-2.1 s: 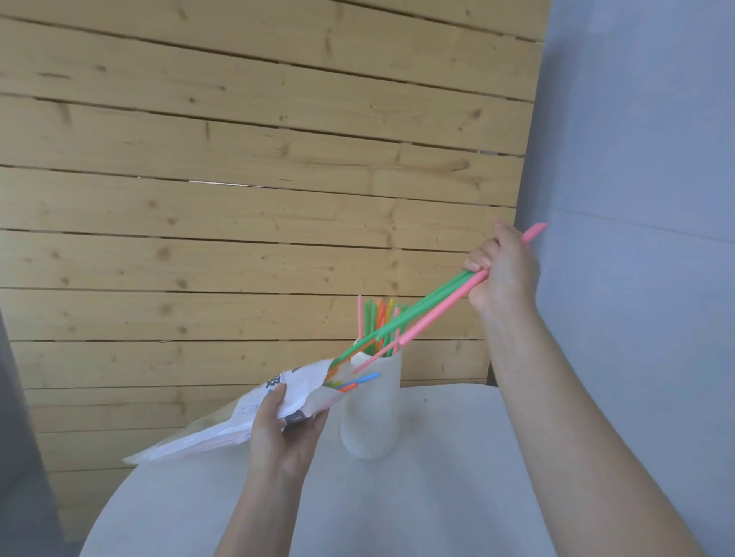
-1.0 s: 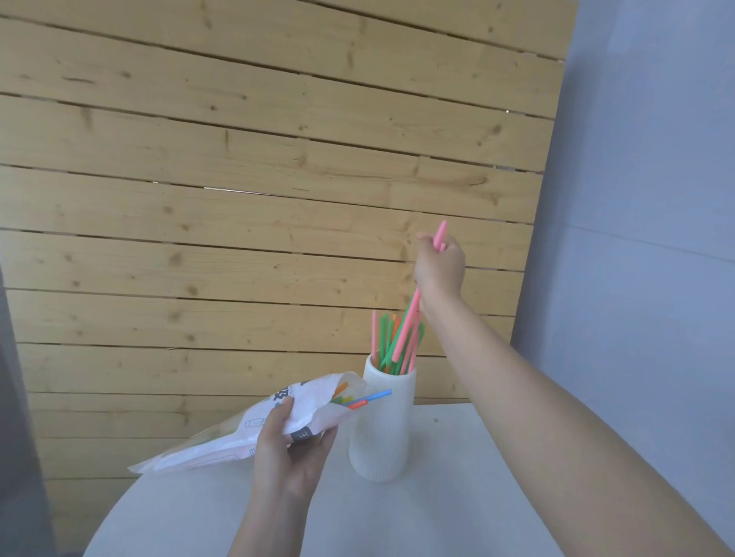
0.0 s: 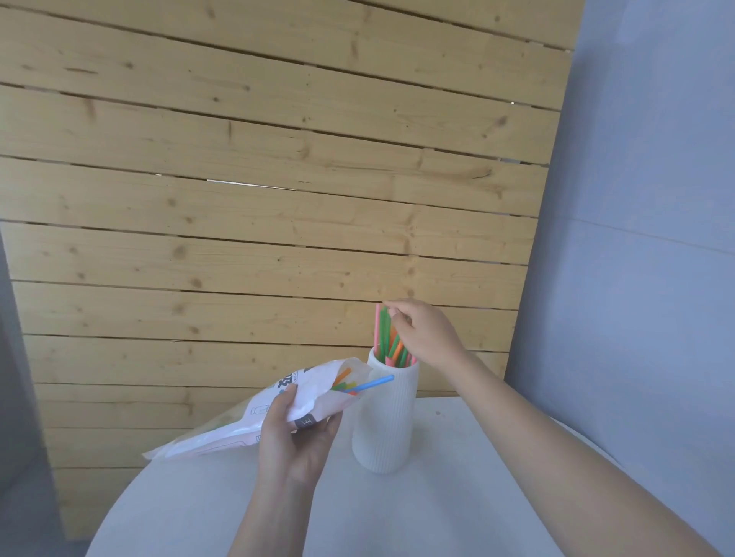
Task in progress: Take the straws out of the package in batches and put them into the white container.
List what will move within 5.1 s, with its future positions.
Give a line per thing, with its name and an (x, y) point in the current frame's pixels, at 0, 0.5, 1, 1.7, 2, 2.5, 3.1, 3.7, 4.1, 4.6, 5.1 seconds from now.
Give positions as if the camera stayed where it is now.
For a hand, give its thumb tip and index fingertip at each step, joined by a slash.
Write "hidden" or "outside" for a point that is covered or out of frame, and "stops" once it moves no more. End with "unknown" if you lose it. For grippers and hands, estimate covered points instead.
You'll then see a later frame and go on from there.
white plastic straw package: (268, 411) (259, 404) (237, 355) (223, 366) (249, 397) (271, 406) (256, 410) (254, 414) (257, 420) (249, 419) (244, 421)
bunch of purple, blue, green and orange straws: hidden hidden hidden (336, 389) (362, 394) (386, 400) (394, 392) (403, 386) (434, 362) (449, 328) (492, 275)
left hand: (305, 383)/(314, 376) (302, 374)/(312, 367) (316, 364)/(317, 354) (307, 365)/(308, 349) (313, 376)/(321, 368) (335, 383)/(343, 377) (322, 392)/(314, 375) (317, 385)/(320, 376) (312, 390)/(322, 382) (303, 390)/(306, 376) (297, 390)/(301, 379)
right hand: (396, 309)/(384, 302) (398, 352)/(382, 340) (384, 392)/(366, 386) (407, 382)/(384, 373) (436, 369)/(422, 363) (464, 354)/(443, 350) (466, 342)/(449, 352) (439, 349)/(418, 347) (492, 307)/(471, 327) (502, 253)/(485, 283) (541, 197)/(524, 230)

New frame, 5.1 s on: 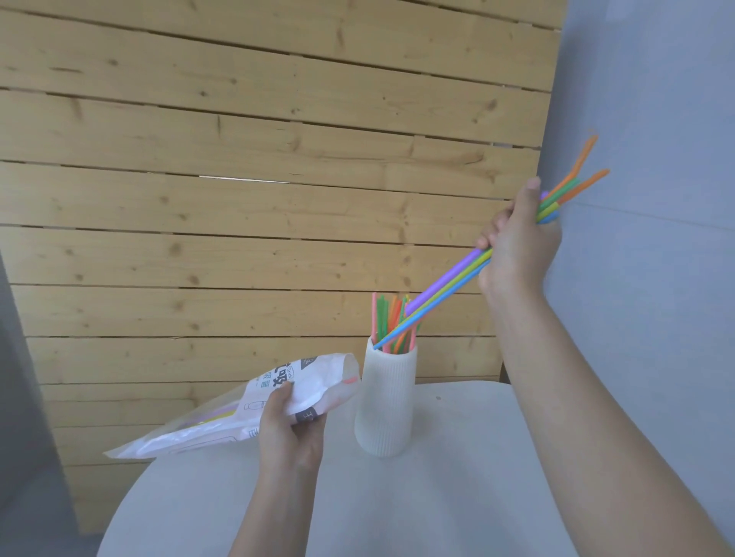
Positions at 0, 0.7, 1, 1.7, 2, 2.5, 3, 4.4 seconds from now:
white plastic straw package: (246, 411) (242, 409) (243, 407) (242, 405) (245, 402) (249, 360) (230, 324) (252, 394)
bunch of purple, blue, green and orange straws: (482, 258) (403, 276) (399, 303) (388, 331) hidden hidden hidden hidden
bunch of yellow and purple straws: hidden hidden hidden hidden hidden hidden (292, 361) (382, 367)
left hand: (297, 379)/(300, 368) (291, 378)/(293, 366) (291, 375)/(294, 364) (289, 374)/(294, 361) (293, 372)/(296, 360) (317, 357)/(318, 340) (308, 348)/(296, 323) (303, 374)/(310, 362)
right hand: (529, 179)/(513, 212) (395, 215)/(398, 244) (376, 268)/(389, 265) (392, 278)/(390, 261) (381, 299)/(375, 288) (393, 370)/(381, 358) (387, 390)/(357, 386) (437, 325)/(408, 317)

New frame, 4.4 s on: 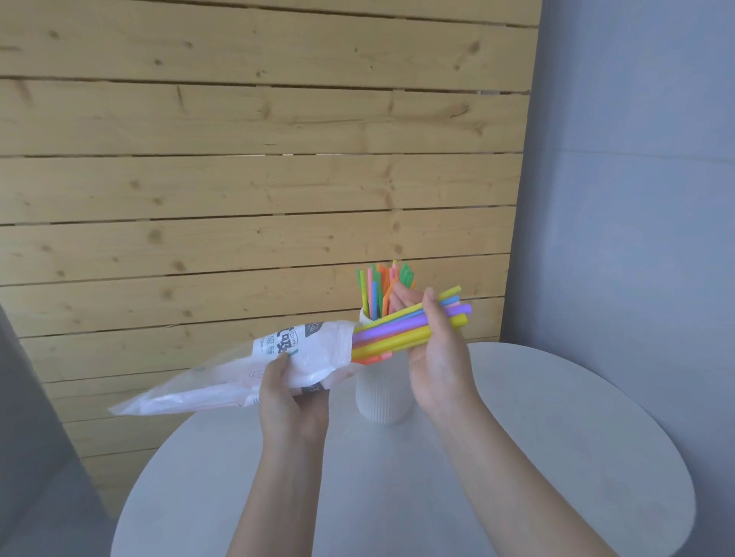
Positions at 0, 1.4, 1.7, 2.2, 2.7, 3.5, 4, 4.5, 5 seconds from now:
white plastic straw package: (243, 374) (230, 386) (235, 385) (233, 382) stops
bunch of yellow and purple straws: (373, 336) (446, 238) (445, 233) (445, 202) (415, 218) (397, 229) (398, 236) (388, 283) (381, 302)
left hand: (294, 350)/(301, 338) (273, 357)/(273, 349) (275, 356)/(278, 344) (273, 354)/(278, 341) (275, 354)/(280, 341) (269, 354)/(272, 343) (273, 353)/(278, 339) (267, 352)/(271, 340) (268, 352)/(271, 340)
right hand: (427, 288)/(396, 283) (501, 160)/(495, 154) (498, 149)/(490, 146) (484, 110)/(469, 108) (432, 137)/(421, 139) (395, 140)/(390, 147) (398, 153)/(395, 157) (375, 228)/(388, 249) (376, 267)/(371, 248)

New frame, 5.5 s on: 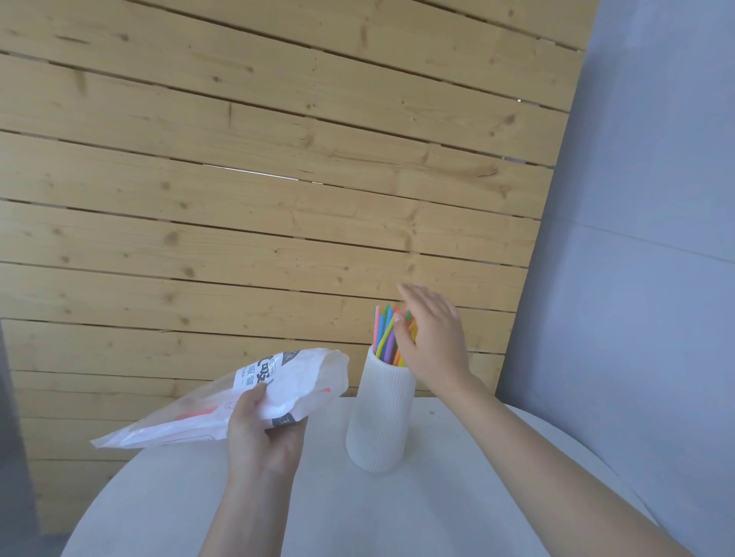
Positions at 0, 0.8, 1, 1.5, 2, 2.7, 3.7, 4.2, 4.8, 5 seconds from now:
white plastic straw package: (232, 403) (235, 337) (255, 315) (212, 322) (197, 372) (230, 388) stops
bunch of pink, orange and green straws: hidden hidden hidden (279, 372) (323, 396) (403, 385) (468, 275) (434, 265) (410, 314) (406, 335)
left hand: (274, 380)/(278, 367) (312, 363)/(313, 339) (321, 370)/(320, 346) (289, 349)/(284, 324) (266, 365)/(266, 350) (281, 375)/(284, 368) (272, 377)/(280, 370) stops
right hand: (401, 313)/(398, 286) (386, 400)/(354, 390) (385, 407)/(344, 395) (382, 400)/(353, 415) (400, 379)/(392, 405) (461, 342)/(440, 356) (506, 195)/(483, 214) (444, 174)/(431, 200) (403, 255)/(397, 286) (395, 296)/(391, 300)

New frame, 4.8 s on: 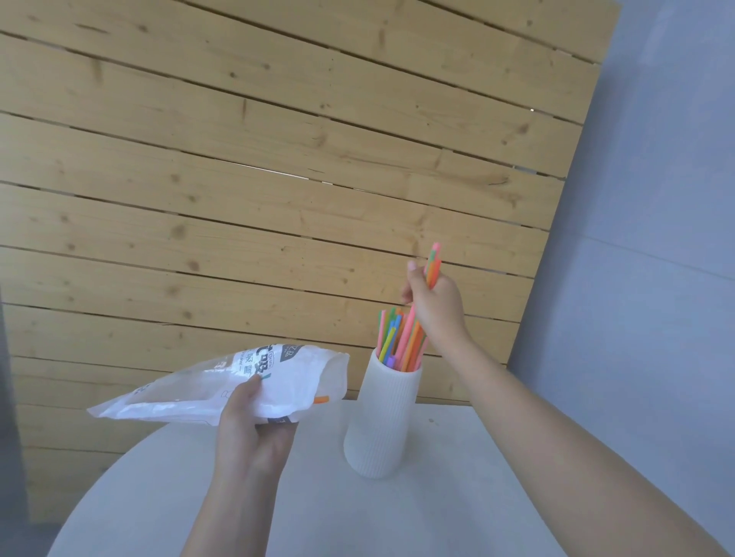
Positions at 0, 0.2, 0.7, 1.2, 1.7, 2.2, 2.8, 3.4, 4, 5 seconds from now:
white plastic straw package: (227, 386) (231, 387) (246, 383) (252, 359) (288, 290) (248, 267) (174, 310) (223, 366) (237, 387) (241, 389)
bunch of pink, orange and green straws: (416, 319) (410, 340) (403, 356) hidden hidden hidden hidden hidden hidden hidden
bunch of orange and red straws: hidden hidden (243, 398) (225, 350) (265, 366) (297, 379) (298, 388) (384, 411) (451, 348) (465, 282)
left hand: (269, 371)/(276, 361) (271, 373)/(279, 366) (275, 368)/(288, 356) (280, 346)/(309, 334) (334, 357)/(303, 317) (312, 342)/(289, 313) (254, 346)/(239, 325) (277, 362)/(285, 347) (266, 373)/(273, 364) (262, 373)/(272, 369)
right hand: (411, 260)/(404, 290) (401, 300)/(396, 304) (404, 304)/(395, 297) (388, 394)/(375, 382) (358, 435)/(312, 436) (344, 443)/(321, 448) (369, 430)/(375, 436) (415, 398)/(401, 398) (465, 319)/(452, 331) (460, 257)/(459, 263)

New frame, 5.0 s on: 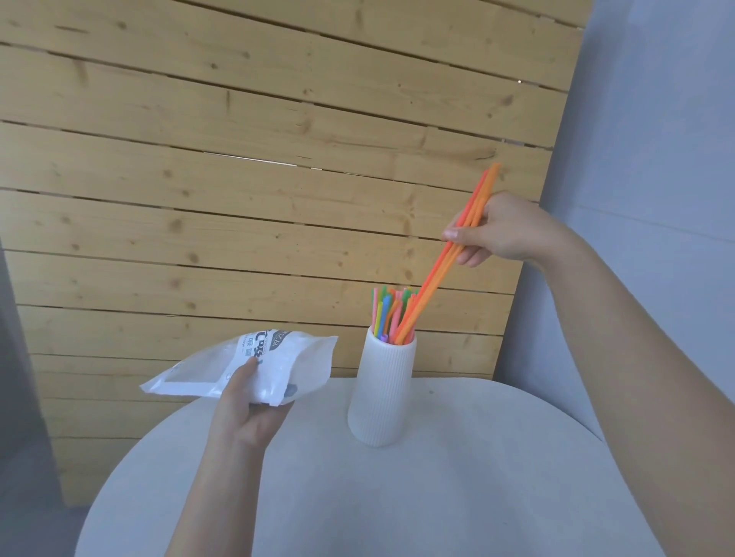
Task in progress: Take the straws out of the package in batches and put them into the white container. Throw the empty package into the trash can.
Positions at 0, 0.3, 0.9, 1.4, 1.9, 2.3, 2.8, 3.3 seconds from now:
white plastic straw package: (245, 369) (254, 361) (261, 362) (266, 360) (270, 352) (274, 364) (275, 373) (97, 483)
bunch of orange and red straws: (448, 255) (421, 253) (398, 303) (395, 324) hidden hidden hidden hidden
left hand: (264, 353)/(273, 348) (265, 347)/(277, 331) (275, 348)/(285, 340) (280, 349)/(291, 344) (288, 342)/(312, 336) (252, 340)/(283, 335) (236, 365)/(262, 354) (50, 485)/(84, 459)
right hand: (443, 232)/(442, 238) (410, 227)/(414, 235) (389, 255)/(402, 227) (397, 286)/(391, 268) (375, 327)/(365, 339) (364, 380)/(350, 384) (357, 381)/(350, 378) (222, 443)/(243, 404)

